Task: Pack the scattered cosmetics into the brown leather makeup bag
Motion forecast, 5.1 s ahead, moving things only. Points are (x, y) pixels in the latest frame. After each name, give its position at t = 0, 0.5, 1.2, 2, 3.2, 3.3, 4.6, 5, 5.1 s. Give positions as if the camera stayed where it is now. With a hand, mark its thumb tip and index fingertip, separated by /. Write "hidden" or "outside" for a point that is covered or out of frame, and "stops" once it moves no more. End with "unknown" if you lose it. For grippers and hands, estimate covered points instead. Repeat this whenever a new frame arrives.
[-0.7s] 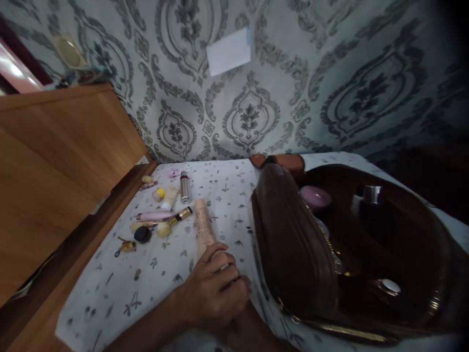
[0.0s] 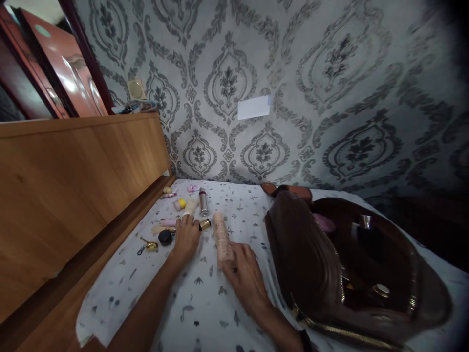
gold and black cosmetic tube: (202, 225) (204, 229) (224, 246) (228, 249) stops
left hand: (198, 229)/(199, 226) (201, 233)/(204, 229) (225, 251)/(227, 243) (225, 243)/(221, 249) (219, 234)/(215, 248) (218, 233)/(213, 250) (215, 229)/(212, 246) (221, 236)/(214, 247) (222, 237)/(215, 247)
right hand: (226, 261)/(225, 245) (229, 257)/(222, 247) (236, 245)/(233, 244) (235, 250)/(234, 249) (235, 246)/(231, 246) stops

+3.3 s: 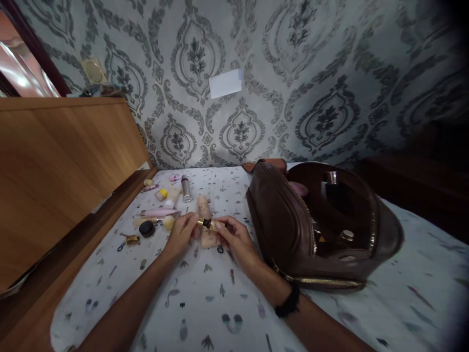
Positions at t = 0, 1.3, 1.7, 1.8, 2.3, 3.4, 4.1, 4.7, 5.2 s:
left hand: (198, 213)/(196, 231) (193, 209)/(194, 227) (200, 214)/(196, 228) (201, 215)/(197, 228) (204, 221)/(204, 217) (200, 214)/(198, 223) (204, 219)/(204, 217) (204, 220)/(203, 212) (203, 218)/(202, 213)

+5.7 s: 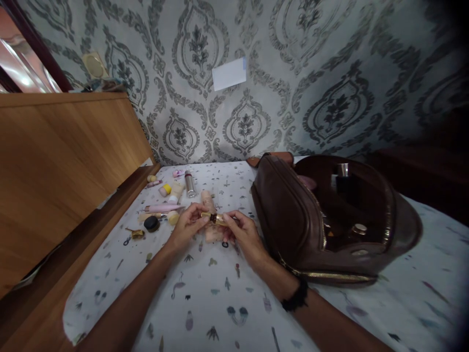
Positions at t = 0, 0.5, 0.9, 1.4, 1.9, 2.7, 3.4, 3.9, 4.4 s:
gold and black cosmetic tube: (215, 219) (215, 219) (216, 220) (217, 220) (214, 217) (215, 223) (208, 225) (209, 225) (210, 219)
left hand: (210, 216)/(208, 212) (207, 212)/(201, 223) (209, 215)/(208, 215) (210, 220)/(209, 215) (205, 213)/(202, 221) (208, 215)/(204, 216) (198, 211)/(197, 217) (198, 210)/(199, 217) (199, 206)/(200, 210)
right hand: (221, 214)/(221, 220) (218, 219)/(220, 219) (224, 212)/(226, 224) (224, 211)/(226, 225) (220, 218)/(219, 216) (226, 214)/(222, 231) (214, 224)/(214, 234) (219, 220)/(217, 239) (230, 214)/(217, 236)

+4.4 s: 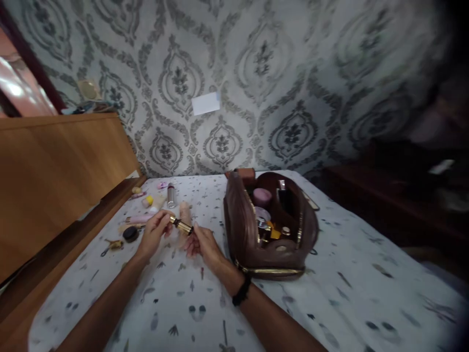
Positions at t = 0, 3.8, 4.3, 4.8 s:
gold and black cosmetic tube: (181, 225) hidden (277, 237) (276, 237)
left hand: (171, 214)/(175, 218) (275, 240)/(283, 244) (278, 220)/(288, 232) (215, 223)/(220, 219)

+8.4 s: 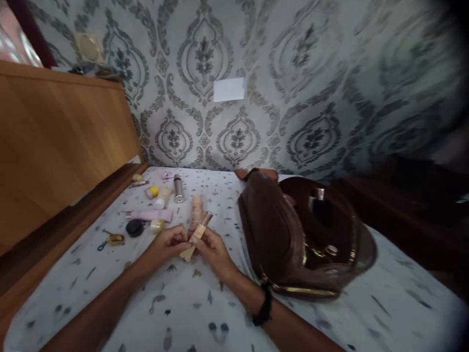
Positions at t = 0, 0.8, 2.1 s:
slim beige tube with metallic cap: (195, 239) (181, 243) (177, 232)
left hand: (193, 244)/(184, 246) (176, 219)/(175, 221) (167, 214)/(170, 212)
right hand: (190, 237)/(190, 234) (182, 249)/(184, 252) (190, 236)/(184, 235)

